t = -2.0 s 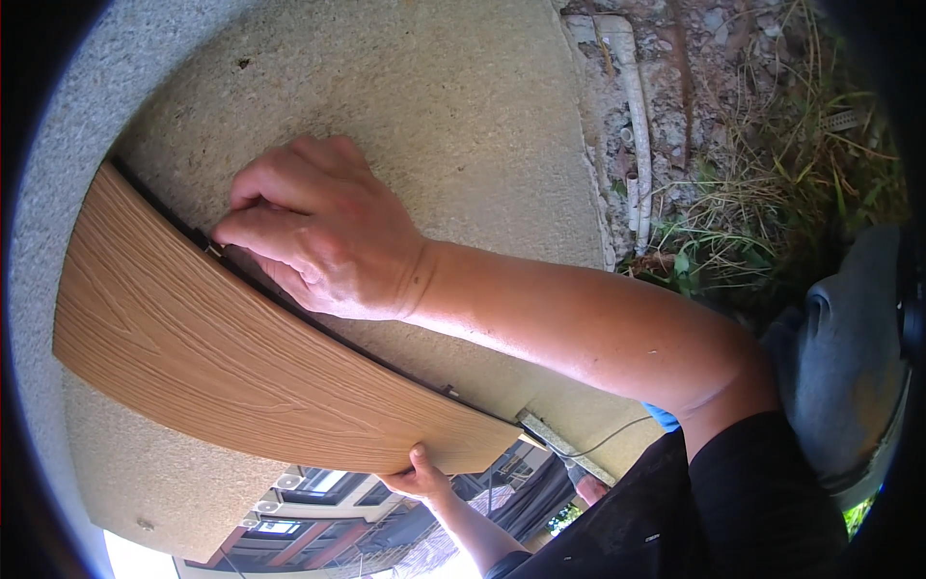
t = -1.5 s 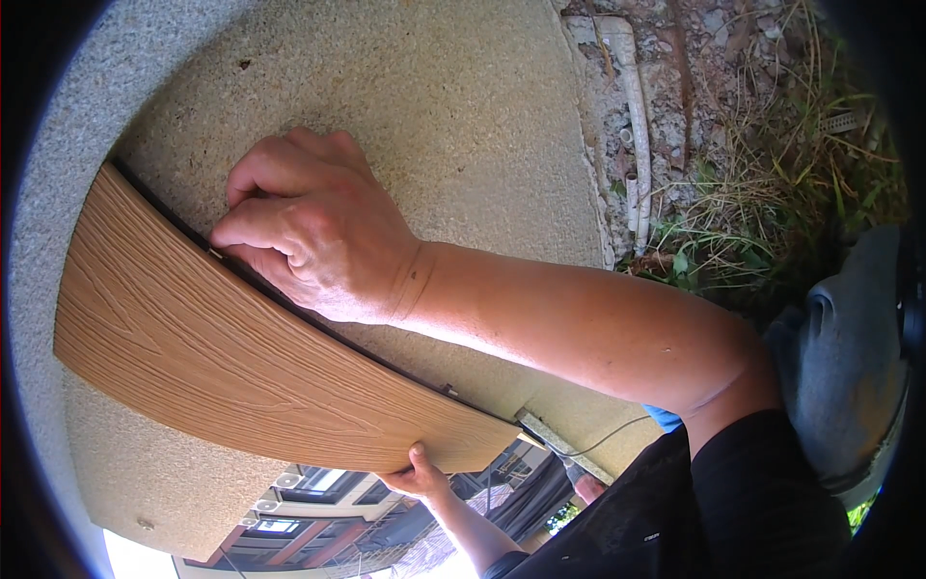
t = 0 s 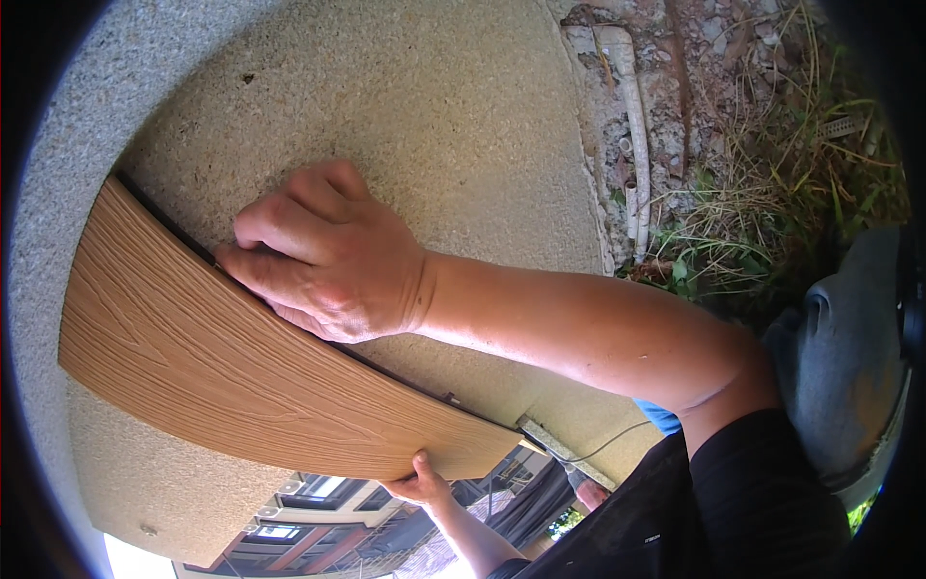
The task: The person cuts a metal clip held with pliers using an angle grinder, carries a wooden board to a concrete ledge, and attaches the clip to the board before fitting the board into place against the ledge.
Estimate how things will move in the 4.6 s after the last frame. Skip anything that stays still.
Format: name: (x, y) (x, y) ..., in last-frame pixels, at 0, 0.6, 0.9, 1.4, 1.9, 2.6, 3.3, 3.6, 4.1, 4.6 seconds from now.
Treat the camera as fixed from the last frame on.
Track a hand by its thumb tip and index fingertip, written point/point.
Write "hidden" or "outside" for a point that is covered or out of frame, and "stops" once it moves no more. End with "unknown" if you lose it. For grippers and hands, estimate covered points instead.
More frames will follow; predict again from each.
brown wood-grain board: (253, 376) (251, 371) (288, 351) (425, 300) (376, 382) (387, 363) (418, 378) (403, 380) (382, 365) (413, 371)
blue marker pen: hidden hidden hidden (309, 349) (309, 349) (309, 349) (309, 349) (312, 384) (319, 429) (319, 429)
left hand: (418, 453)/(367, 453) (422, 450)/(371, 448) (433, 444)/(373, 446) (380, 482)/(347, 468) (367, 436)/(304, 448) (360, 424)/(312, 419) (391, 444)/(321, 443) (370, 469)/(308, 449) (357, 446)/(291, 420) (344, 437)/(285, 432)
right hand: (262, 294)/(232, 268) (259, 327)/(241, 263) (254, 290)/(241, 222) (263, 198)/(262, 133) (265, 206)/(265, 140) (265, 191)/(276, 145) (255, 197)/(271, 159) (260, 166)/(275, 134) (269, 184)/(267, 131) (267, 178)/(275, 137)

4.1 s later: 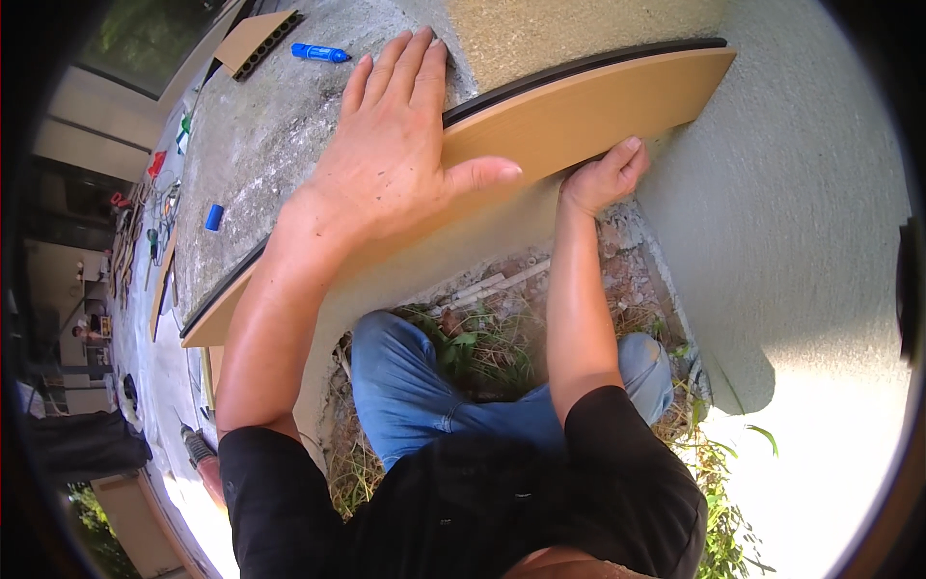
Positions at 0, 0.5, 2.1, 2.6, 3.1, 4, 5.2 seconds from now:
brown wood-grain board: (463, 156) (445, 184) (383, 109) (295, 74) (470, 75) (580, 121) (586, 119)
left hand: (503, 166)/(431, 41) (519, 155)/(425, 27) (319, 196)/(274, 136) (286, 138)/(227, 81) (274, 73)/(223, 41) (599, 102)/(677, 64) (601, 114)/(675, 65)

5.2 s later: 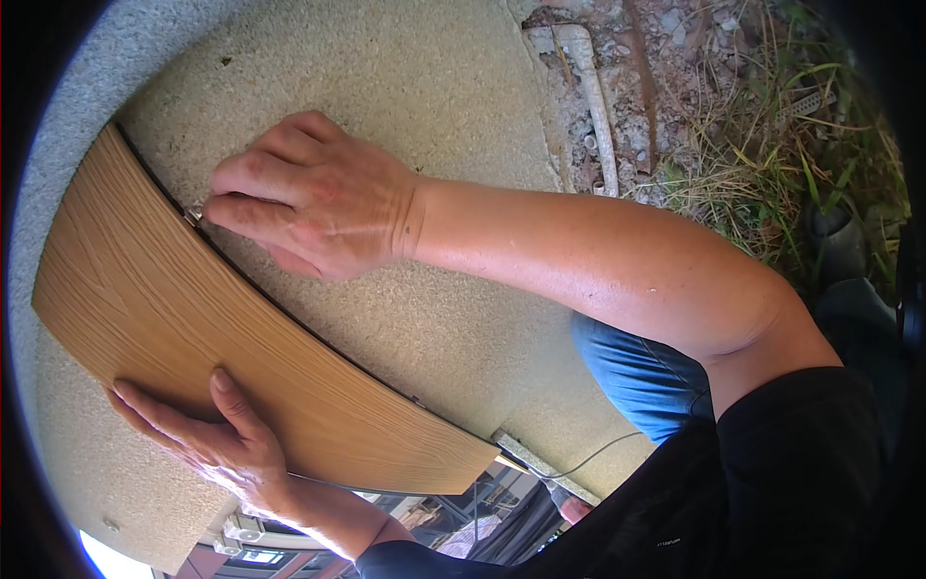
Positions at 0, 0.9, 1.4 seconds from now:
brown wood-grain board: (231, 347) (206, 357) (244, 309)
left hand: (213, 370)/(117, 377) (217, 362)/(116, 369) (221, 358)/(120, 355)
right hand: (267, 245)/(217, 218) (291, 221)/(234, 198) (305, 189)/(246, 156)

